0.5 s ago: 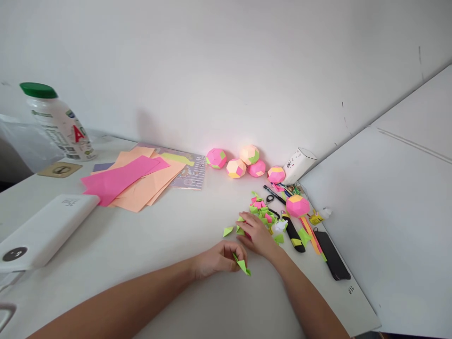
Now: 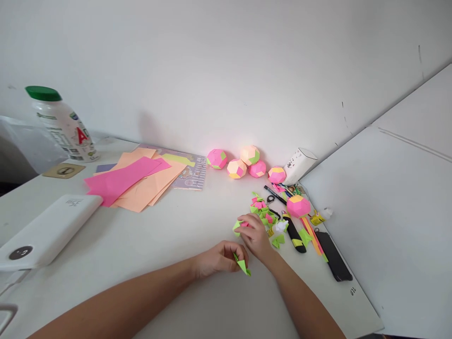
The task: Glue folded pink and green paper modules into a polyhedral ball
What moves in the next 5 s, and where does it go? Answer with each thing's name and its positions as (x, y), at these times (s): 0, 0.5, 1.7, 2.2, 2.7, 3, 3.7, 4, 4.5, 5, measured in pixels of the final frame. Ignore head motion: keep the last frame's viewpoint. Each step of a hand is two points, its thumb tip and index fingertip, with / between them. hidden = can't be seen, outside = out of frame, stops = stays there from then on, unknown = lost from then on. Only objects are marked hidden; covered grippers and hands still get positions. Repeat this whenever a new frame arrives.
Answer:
green folded paper module: (242, 266) (242, 256) (241, 252) (245, 259) (244, 259) (243, 262) (242, 264) (242, 266) (242, 264) (239, 257)
green folded paper module: (237, 227) (256, 240) (255, 238) (256, 244) (256, 245) (255, 248) (253, 249) (252, 249) (252, 248) (252, 242)
left hand: (241, 271)/(240, 266) (242, 256)/(242, 254) (240, 249)/(239, 248) (243, 257)/(243, 256) (243, 256)/(243, 257) (243, 258)/(238, 259) (245, 259)/(235, 260) (245, 258)/(235, 261) (246, 257)/(236, 261) (246, 253)/(246, 256)
right hand: (242, 227)/(233, 233) (258, 245)/(252, 248) (252, 246)/(251, 249) (252, 243)/(252, 251) (251, 244)/(252, 252) (250, 246)/(252, 254) (248, 250)/(250, 258) stops

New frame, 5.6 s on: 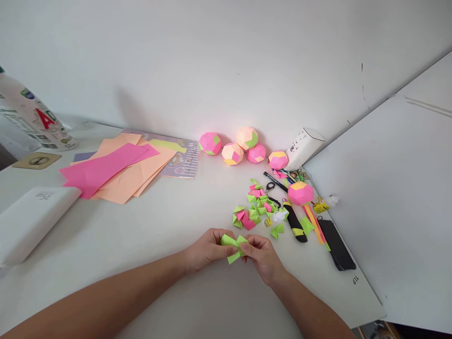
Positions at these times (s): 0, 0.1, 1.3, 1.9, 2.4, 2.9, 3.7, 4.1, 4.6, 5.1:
green folded paper module: (239, 242) (239, 242) (236, 234) (230, 231) stops
small white glue bottle: (278, 218) (278, 218) (278, 218) (280, 220) (258, 238) (261, 239) (267, 234) (265, 238) stops
left hand: (239, 249)/(238, 252) (240, 249)/(237, 252) (240, 247)/(244, 244) (236, 240)/(240, 239) (234, 242)/(238, 241) (232, 239)/(234, 237) (234, 238)/(238, 236) (234, 241)/(236, 239) stops
right hand: (242, 243)/(245, 253) (241, 243)/(245, 253) (240, 248)/(244, 248) (271, 223)/(280, 227) (254, 240)/(250, 228) (253, 244)/(257, 230) (267, 234)/(270, 223) (265, 232)/(267, 223) (263, 234)/(267, 224) (264, 238)/(266, 222)

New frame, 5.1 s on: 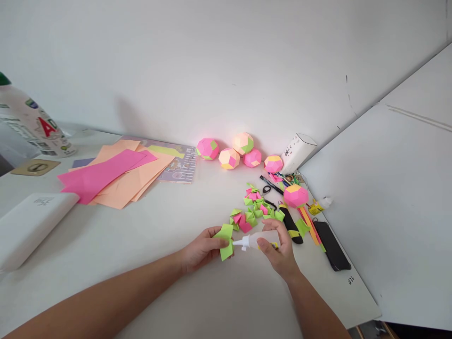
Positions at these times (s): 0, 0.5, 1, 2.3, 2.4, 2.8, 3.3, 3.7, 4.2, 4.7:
right hand: (259, 239)/(262, 224) (260, 236)/(261, 223) (260, 237)/(262, 224) (262, 245)/(264, 238) stops

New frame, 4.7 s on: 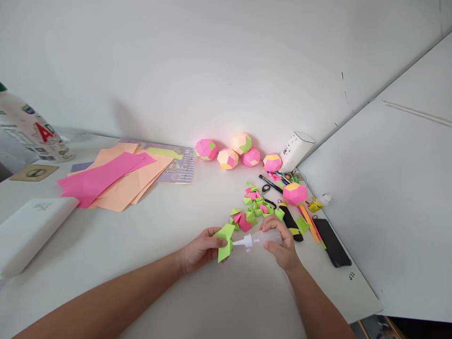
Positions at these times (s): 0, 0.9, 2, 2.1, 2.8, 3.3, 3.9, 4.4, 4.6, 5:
pink folded paper module: (245, 225) (245, 225) (245, 225) (245, 225) (245, 222) (250, 234) (243, 242) (243, 246) stops
small white glue bottle: (263, 239) (262, 241) (271, 219) stops
right hand: (264, 242)/(264, 234) (263, 244)/(263, 237) (260, 221)/(268, 213) (261, 220)/(270, 212) (244, 239)/(240, 224) (248, 232)/(244, 232) (244, 238)/(243, 235) (243, 242)/(242, 238) stops

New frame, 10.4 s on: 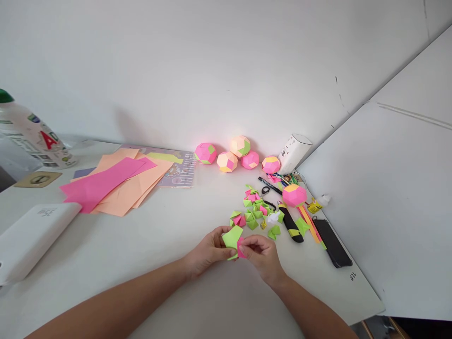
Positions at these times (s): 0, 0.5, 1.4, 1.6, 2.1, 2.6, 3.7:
green folded paper module: (232, 252) (229, 240) (226, 233) (225, 234) (225, 235) (227, 239) (227, 240)
pink folded paper module: (241, 249) (238, 249) (229, 248) (229, 248) (228, 251) (229, 257) (229, 257)
small white glue bottle: (273, 218) (273, 218) (267, 221) (256, 223) (272, 223) (261, 232) (261, 234)
left hand: (238, 252)/(239, 235) (238, 246)/(242, 243) (232, 241)/(232, 242) (232, 241)/(233, 241) (231, 243)/(232, 242) (235, 248)/(239, 244) (234, 249)/(237, 245)
right hand: (241, 247)/(242, 247) (240, 247)/(237, 247) (260, 228)/(265, 212) (253, 231)/(254, 218) (283, 223)/(274, 217) (267, 228)/(262, 222) (264, 228)/(261, 226)

